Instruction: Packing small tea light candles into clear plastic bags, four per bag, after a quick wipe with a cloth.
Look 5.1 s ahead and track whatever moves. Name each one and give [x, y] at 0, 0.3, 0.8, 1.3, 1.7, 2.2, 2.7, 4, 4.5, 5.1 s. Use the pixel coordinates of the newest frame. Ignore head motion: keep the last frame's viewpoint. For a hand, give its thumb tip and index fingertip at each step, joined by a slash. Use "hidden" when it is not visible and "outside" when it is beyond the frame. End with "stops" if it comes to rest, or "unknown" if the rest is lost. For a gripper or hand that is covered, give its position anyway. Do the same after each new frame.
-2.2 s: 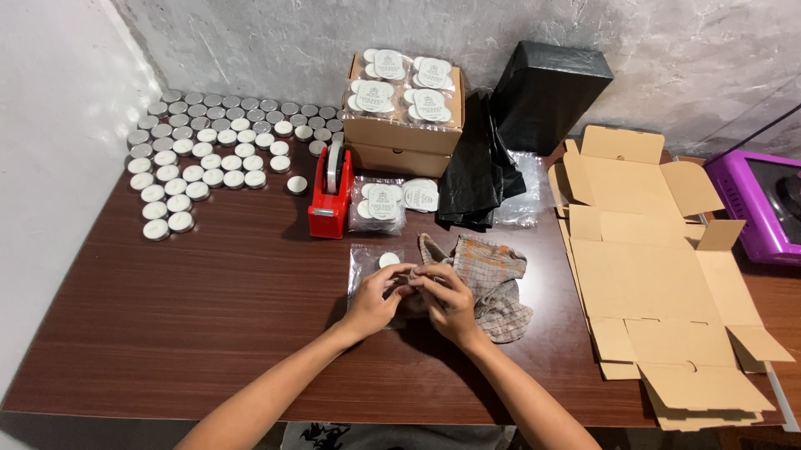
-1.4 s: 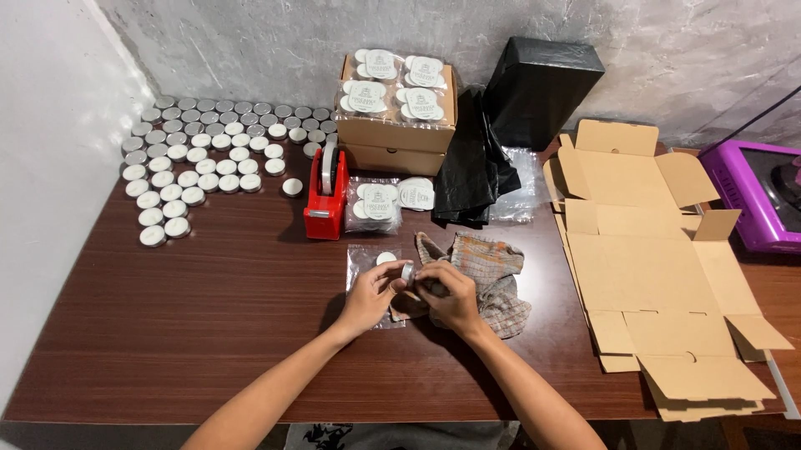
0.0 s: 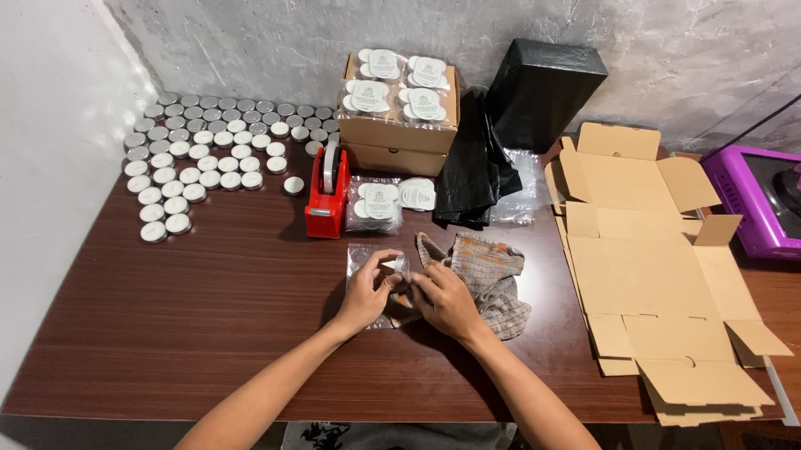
left hand: [404, 275]/[402, 253] [406, 280]/[411, 260] [407, 281]/[409, 262] [405, 281]/[408, 263] [406, 284]/[406, 261] [410, 279]/[409, 261] [413, 289]/[412, 271] [406, 283]/[408, 262] [405, 275]/[405, 256] [411, 282]/[409, 262]
right hand: [413, 284]/[411, 282] [414, 284]/[417, 272] [420, 276]/[415, 260] [417, 275]/[406, 270] [414, 281]/[404, 275] [418, 282]/[417, 274] [418, 277]/[413, 274] [419, 274]/[412, 263] [411, 288]/[411, 288] [415, 283]/[412, 270]

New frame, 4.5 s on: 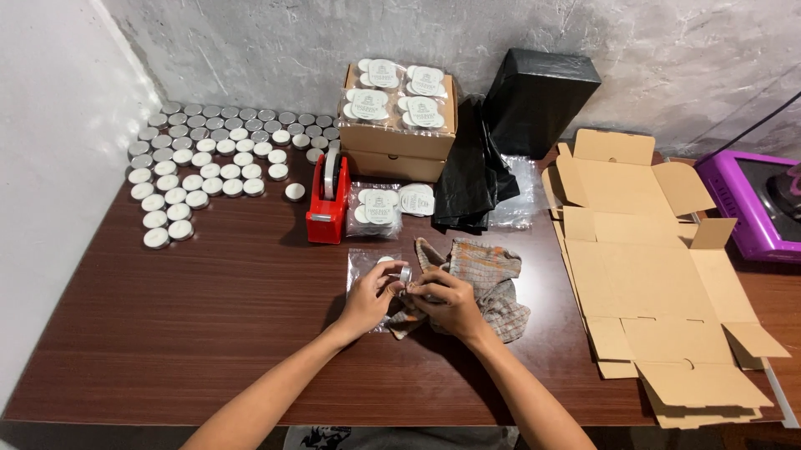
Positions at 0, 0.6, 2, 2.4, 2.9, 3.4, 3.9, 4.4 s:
left hand: [405, 279]/[405, 260] [411, 285]/[409, 266] [404, 287]/[405, 264] [408, 283]/[408, 263] [409, 298]/[407, 270] [410, 300]/[409, 270] [406, 280]/[407, 260] [409, 287]/[409, 266]
right hand: [411, 291]/[411, 291] [415, 286]/[413, 274] [409, 292]/[409, 290] [420, 280]/[420, 271] [416, 287]/[413, 283] [417, 285]/[412, 278] [415, 286]/[419, 274] [420, 278]/[418, 272]

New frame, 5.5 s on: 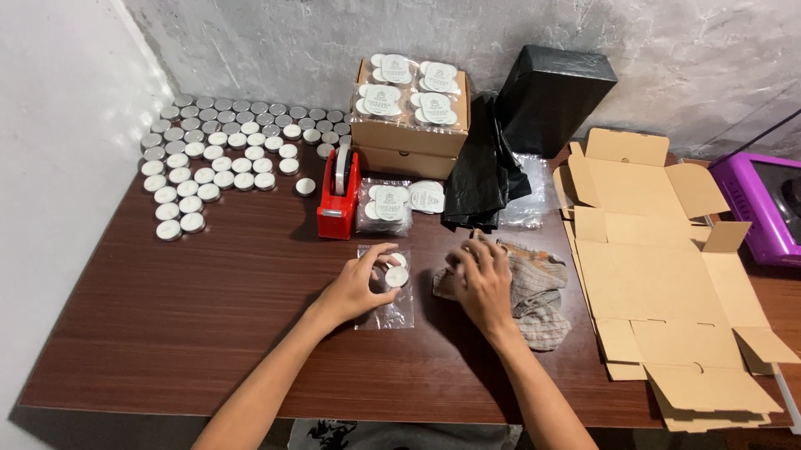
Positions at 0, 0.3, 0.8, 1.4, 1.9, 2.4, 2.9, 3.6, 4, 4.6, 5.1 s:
clear plastic bag: [386, 289] [386, 289] [383, 282] [384, 281] [384, 285] [385, 283] [383, 279] [383, 292] [379, 296] [383, 284] [356, 275]
white tea light candle: [397, 260] [397, 260] [397, 260] [397, 260] [397, 260] [397, 260] [394, 257] [393, 266] [391, 268] [391, 256] [379, 254]
white tea light candle: [396, 276] [396, 293] [402, 290] [404, 291] [392, 309] [387, 306] [373, 261] [373, 267] [371, 268] [371, 260] [360, 247]
white tea light candle: [264, 180] [264, 180] [264, 180] [264, 180] [264, 180] [264, 180] [264, 180] [264, 180] [264, 180] [269, 197] [299, 224]
left hand: [395, 296]/[395, 248] [391, 312]/[399, 262] [367, 327]/[360, 323] [373, 319]/[368, 316] [376, 308]/[375, 305] [378, 306]/[373, 306] [381, 312]/[375, 309] [382, 335]/[376, 324] [316, 263]/[310, 256] [273, 207]/[264, 196] [303, 241]/[298, 215]
right hand: [463, 266]/[454, 255] [400, 306]/[399, 304] [406, 299]/[405, 293] [408, 302]/[406, 296] [396, 317]/[395, 311] [388, 321]/[389, 318] [380, 328]/[391, 304] [397, 306]/[390, 283] [394, 308]/[388, 283] [390, 305]/[390, 266] [422, 286]/[420, 269]

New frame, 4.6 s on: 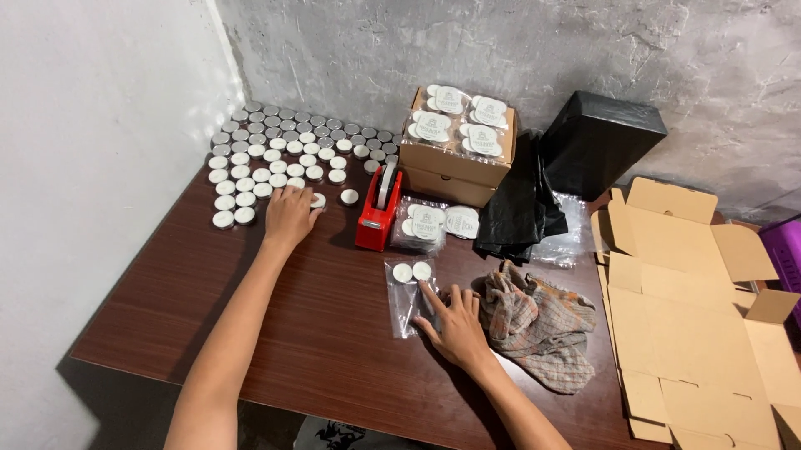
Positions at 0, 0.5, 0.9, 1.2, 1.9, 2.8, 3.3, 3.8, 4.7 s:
clear plastic bag: [411, 297] [387, 284] stops
white tea light candle: [317, 200] [344, 229] [440, 289] [464, 290] [460, 287] [456, 284] [452, 281] [456, 287] [458, 287]
left hand: [319, 210]/[312, 199] [344, 244]/[343, 220] [442, 306]/[443, 281] [466, 305]/[460, 283] [458, 295]/[457, 280] [453, 291]/[456, 274] stops
right hand: [416, 318]/[421, 280] [448, 305]/[449, 288] [486, 303]/[488, 274] [468, 297]/[467, 288] [465, 289]/[460, 283] [463, 300]/[464, 296] [463, 289]/[453, 281] [461, 290]/[453, 281] [463, 293]/[462, 283]

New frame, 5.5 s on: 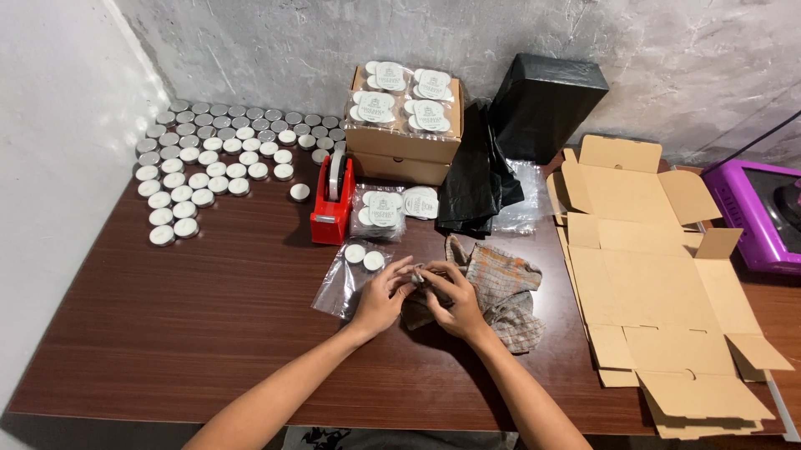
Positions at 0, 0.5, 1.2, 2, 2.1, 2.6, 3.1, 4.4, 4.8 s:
left hand: [415, 284]/[411, 257] [414, 277]/[414, 259] [418, 282]/[418, 266] [419, 283]/[420, 268] [420, 284]/[421, 270] [418, 286]/[418, 274] [416, 286]/[418, 269] [417, 285]/[413, 260] [417, 278]/[419, 261]
right hand: [428, 285]/[419, 269] [420, 288]/[418, 283] [429, 277]/[421, 270] [430, 280]/[428, 273] [432, 275]/[431, 269] [432, 272]/[424, 268] [418, 286]/[418, 283] [427, 279]/[422, 265] [425, 292]/[422, 286]

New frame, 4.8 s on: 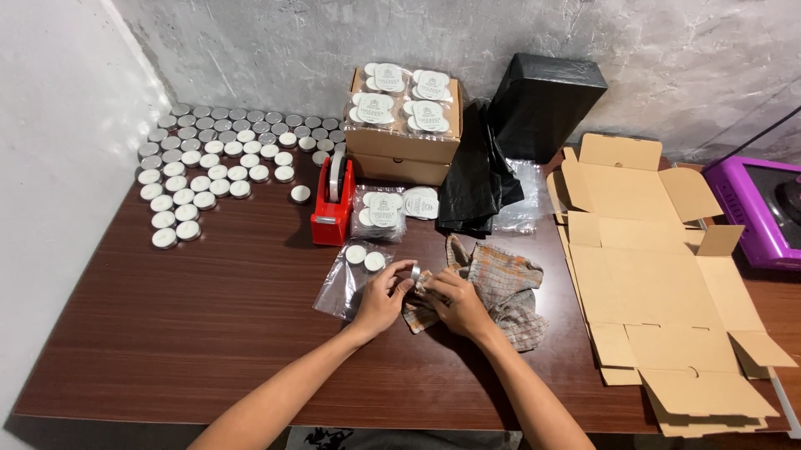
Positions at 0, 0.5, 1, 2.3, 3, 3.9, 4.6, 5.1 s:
clear plastic bag: [352, 281] [352, 281] [352, 281] [352, 281] [352, 281] [352, 281] [363, 290] [382, 292]
white tea light candle: [355, 254] [355, 254] [355, 254] [355, 254] [355, 254] [355, 254] [357, 259] [369, 267]
white tea light candle: [414, 273] [422, 280] [417, 276] [422, 280] [416, 274] [419, 280] [424, 284] [447, 265]
left hand: [417, 279]/[419, 262] [422, 285]/[419, 270] [415, 284]/[418, 267] [423, 289]/[421, 272] [412, 278]/[415, 262] [423, 287]/[420, 269] [379, 298]/[379, 279] [382, 339]/[387, 293]
right hand: [426, 292]/[422, 286] [424, 284]/[424, 268] [423, 289]/[418, 286] [431, 273]/[424, 269] [419, 295]/[418, 292] [427, 288]/[422, 266] [425, 299]/[424, 273] [445, 278]/[448, 257]

